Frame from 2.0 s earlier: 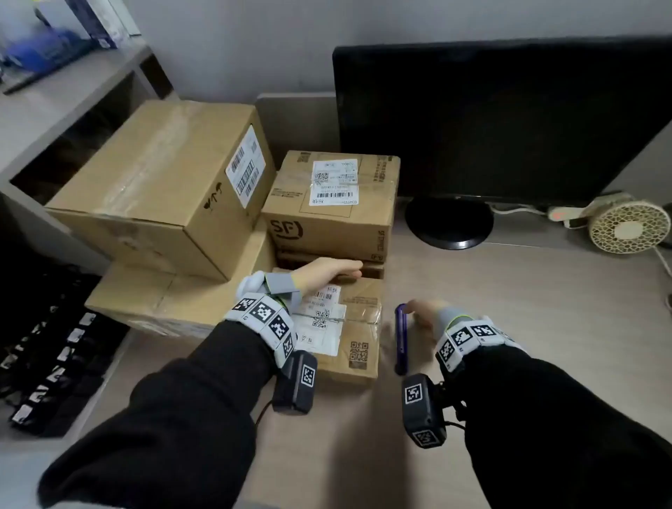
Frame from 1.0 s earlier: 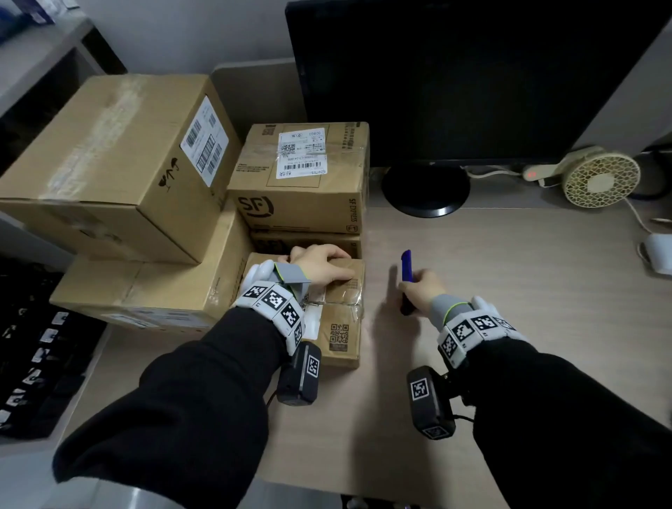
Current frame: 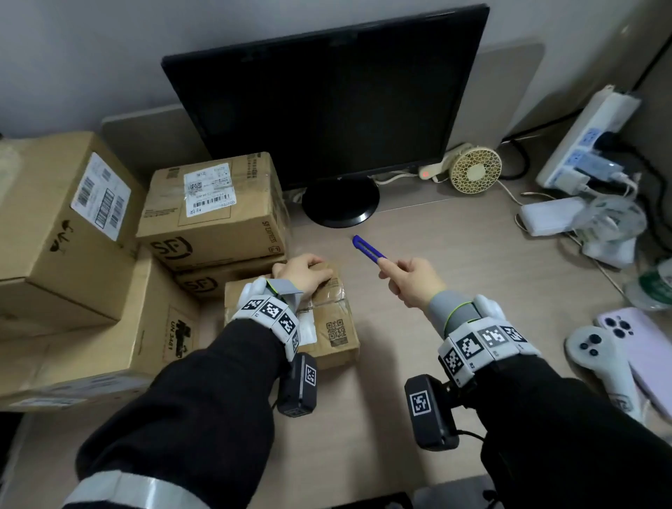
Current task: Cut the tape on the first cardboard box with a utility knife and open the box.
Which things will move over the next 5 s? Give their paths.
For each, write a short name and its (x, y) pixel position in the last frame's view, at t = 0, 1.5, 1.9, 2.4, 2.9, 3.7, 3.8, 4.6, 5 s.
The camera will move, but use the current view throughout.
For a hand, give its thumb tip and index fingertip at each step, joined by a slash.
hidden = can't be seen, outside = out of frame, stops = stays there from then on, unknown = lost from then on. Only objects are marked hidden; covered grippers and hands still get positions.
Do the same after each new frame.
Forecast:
small taped cardboard box: (310, 313) (333, 304) (335, 305) (334, 303) (346, 316) (324, 342) (331, 354) (307, 310) (306, 308)
blue utility knife: (380, 259) (407, 290) (412, 297) (422, 323) (441, 278) (406, 318) (403, 319) (383, 309) (364, 286)
left hand: (332, 268)/(324, 260) (362, 259)/(353, 255) (360, 258)/(354, 254) (360, 258)/(354, 253) (392, 280)/(392, 276) (300, 293)/(294, 298) (318, 297)/(318, 299) (332, 278)/(318, 256) (328, 276)/(318, 255)
right hand: (380, 261)/(380, 278) (396, 289)/(390, 295) (398, 297)/(396, 303) (406, 325)/(404, 339) (428, 272)/(428, 275) (396, 315)/(393, 328) (394, 314)/(390, 326) (362, 284)/(366, 310) (355, 275)/(355, 296)

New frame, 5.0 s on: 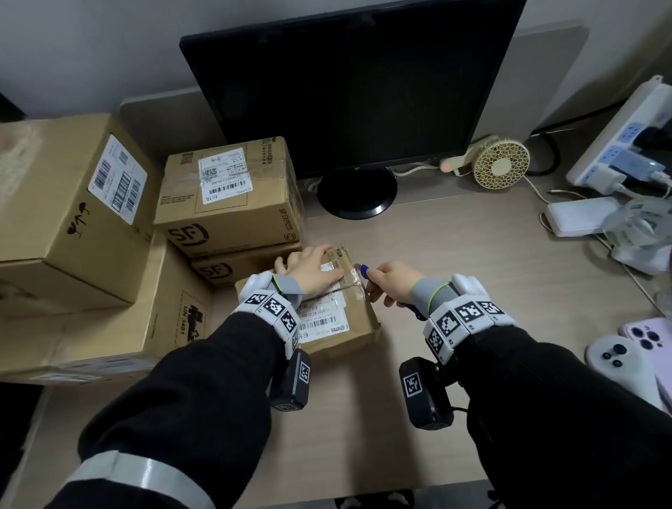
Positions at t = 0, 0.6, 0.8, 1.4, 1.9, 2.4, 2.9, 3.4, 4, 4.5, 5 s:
small taped cardboard box: (317, 300) (320, 301) (319, 302) (335, 310) (334, 309) (333, 310) (338, 316) (340, 332) (343, 300) (333, 285) (379, 279)
blue utility knife: (378, 281) (398, 301) (406, 315) (414, 296) (404, 300) (405, 311) (417, 342) (432, 321) (413, 292) (399, 261) (452, 227)
left hand: (341, 270)/(332, 247) (341, 270)/(324, 242) (341, 270)/(323, 243) (371, 279)/(337, 260) (366, 278)/(347, 266) (364, 277)/(346, 265) (372, 282)/(348, 268) (374, 305)/(361, 280) (353, 258)/(343, 225) (315, 240)/(321, 208) (372, 235)/(366, 200)
right hand: (369, 270)/(368, 291) (378, 290)/(380, 310) (383, 306)/(388, 327) (393, 274)/(393, 294) (388, 287)/(387, 305) (386, 302)/(390, 321) (390, 334)/(398, 354) (405, 296)/(412, 311) (371, 272)/(384, 286) (363, 251)/(382, 247) (441, 239)/(448, 238)

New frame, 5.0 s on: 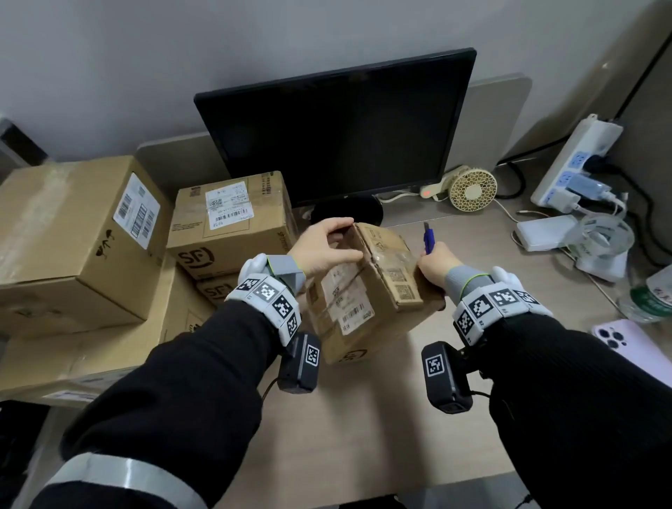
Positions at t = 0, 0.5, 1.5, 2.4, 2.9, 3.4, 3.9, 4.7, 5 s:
small taped cardboard box: (368, 292) (373, 306) (371, 314) (373, 305) (376, 304) (381, 305) (384, 306) (376, 308) (370, 301)
blue utility knife: (429, 244) (436, 253) (361, 272) (380, 297) (409, 312) (445, 329) (419, 280) (408, 290) (401, 275)
left hand: (359, 252)/(353, 222) (345, 303)/(333, 269) (351, 288)/(337, 292) (348, 284)/(335, 291) (346, 282)/(332, 288) (345, 281)/(321, 285) (377, 294)/(357, 278) (360, 279)/(334, 248) (324, 265)/(316, 235)
right hand: (420, 254)/(427, 254) (421, 271)/(431, 274) (373, 276)/(374, 289) (385, 304)/(389, 304) (422, 311)/(426, 315) (461, 331)/(467, 340) (412, 297)/(422, 296) (369, 321)/(388, 307) (369, 317)/(411, 283)

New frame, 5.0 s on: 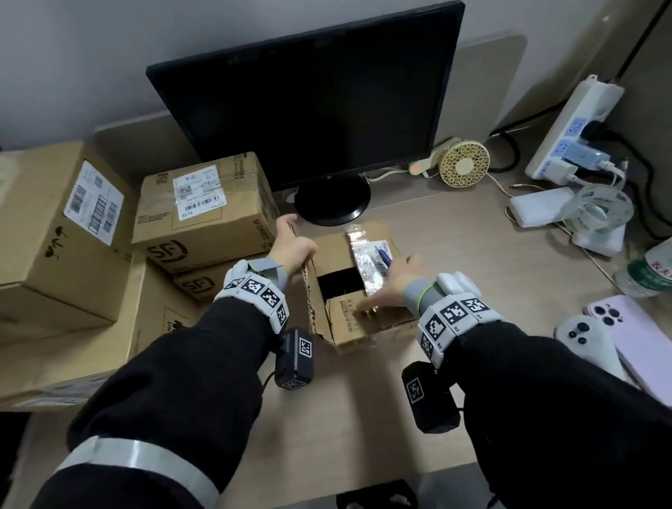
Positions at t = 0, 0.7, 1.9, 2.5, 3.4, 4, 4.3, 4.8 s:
small taped cardboard box: (355, 289) (362, 283) (379, 291) (372, 282) (351, 319) (356, 325) (362, 325) (364, 327)
blue utility knife: (386, 260) (455, 243) (392, 236) (415, 201) (419, 267) (415, 266) (419, 283) (420, 283)
bundle of black and red cables: hidden (373, 292) (373, 292) (373, 292) (373, 292) (356, 307) (369, 302) (376, 302)
left hand: (304, 253)/(294, 221) (289, 285)/(288, 285) (360, 337)/(338, 254) (324, 282)/(318, 259) (277, 311)/(301, 254) (368, 311)/(356, 306) (393, 318)/(362, 291) (403, 325)/(380, 300)
right hand: (353, 306)/(397, 267) (435, 271)/(439, 273) (399, 256)/(394, 237) (412, 214)/(421, 213) (415, 286)/(417, 284) (397, 284)/(411, 278) stops

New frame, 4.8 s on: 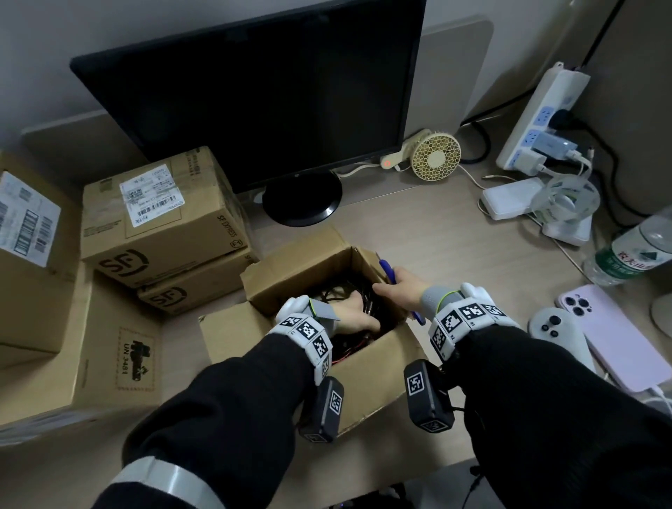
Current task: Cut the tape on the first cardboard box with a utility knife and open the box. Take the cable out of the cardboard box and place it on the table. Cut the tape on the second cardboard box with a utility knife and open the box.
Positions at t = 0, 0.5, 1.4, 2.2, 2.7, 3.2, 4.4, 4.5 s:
small taped cardboard box: (341, 334) (331, 333) (366, 323) (319, 318) (285, 316) (277, 313) (294, 332) (298, 333)
blue utility knife: (397, 285) (395, 274) (422, 278) (390, 233) (375, 248) (352, 265) (356, 276) (357, 274)
bundle of black and red cables: (349, 315) (262, 226) (411, 196) (373, 231) stops
left hand: (381, 330)/(358, 303) (341, 202)/(341, 199) (404, 228)/(401, 211) (323, 199)/(314, 218) (217, 205)/(240, 253) (241, 349)/(231, 249) (290, 238)/(291, 242) (294, 238)/(295, 242)
right hand: (375, 285)/(383, 282) (373, 288)/(387, 285) (387, 294)/(414, 288) (355, 248)/(384, 236) (336, 249)/(359, 250) (315, 254)/(329, 260) (334, 262)/(338, 268) (338, 258)/(336, 266)

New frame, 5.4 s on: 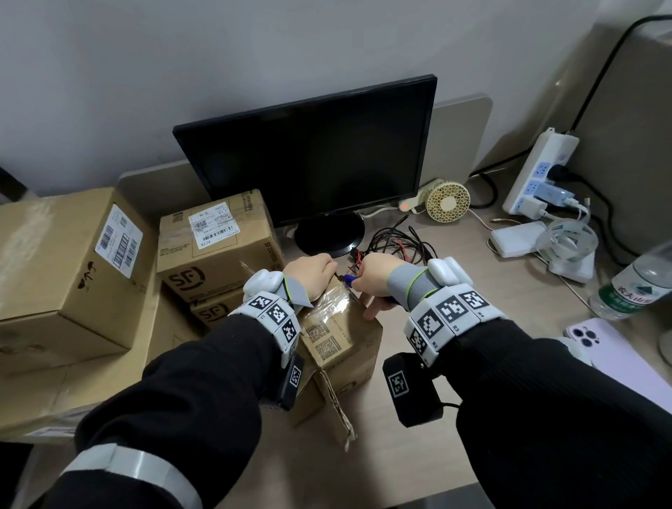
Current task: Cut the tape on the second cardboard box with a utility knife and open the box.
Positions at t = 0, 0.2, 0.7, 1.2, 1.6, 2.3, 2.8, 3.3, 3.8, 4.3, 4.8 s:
small taped cardboard box: (336, 341) (337, 341) (337, 339) (339, 338) (340, 338) (335, 341) (306, 357) (322, 366) (329, 380) (323, 375) (315, 380)
blue utility knife: (354, 282) (353, 280) (355, 280) (360, 285) (368, 293) (393, 301) (382, 335) (397, 333) (389, 321) (293, 368) (272, 378)
left hand: (332, 259)/(327, 270) (332, 259)/(325, 270) (331, 258)/(324, 269) (336, 256)/(329, 269) (341, 256)/(333, 269) (336, 256)/(327, 272) (300, 277)/(282, 280) (293, 315)/(286, 298) (298, 342)/(292, 326) (289, 352)/(283, 333) (284, 356)/(284, 335)
right hand: (356, 284)/(359, 291) (354, 284)/(356, 297) (362, 288)/(361, 296) (364, 288)/(362, 283) (371, 296)/(367, 290) (384, 300)/(373, 302) (367, 324)/(364, 334) (368, 312)/(376, 327) (359, 292)/(360, 307) (293, 362)/(299, 378) (273, 368)/(282, 376)

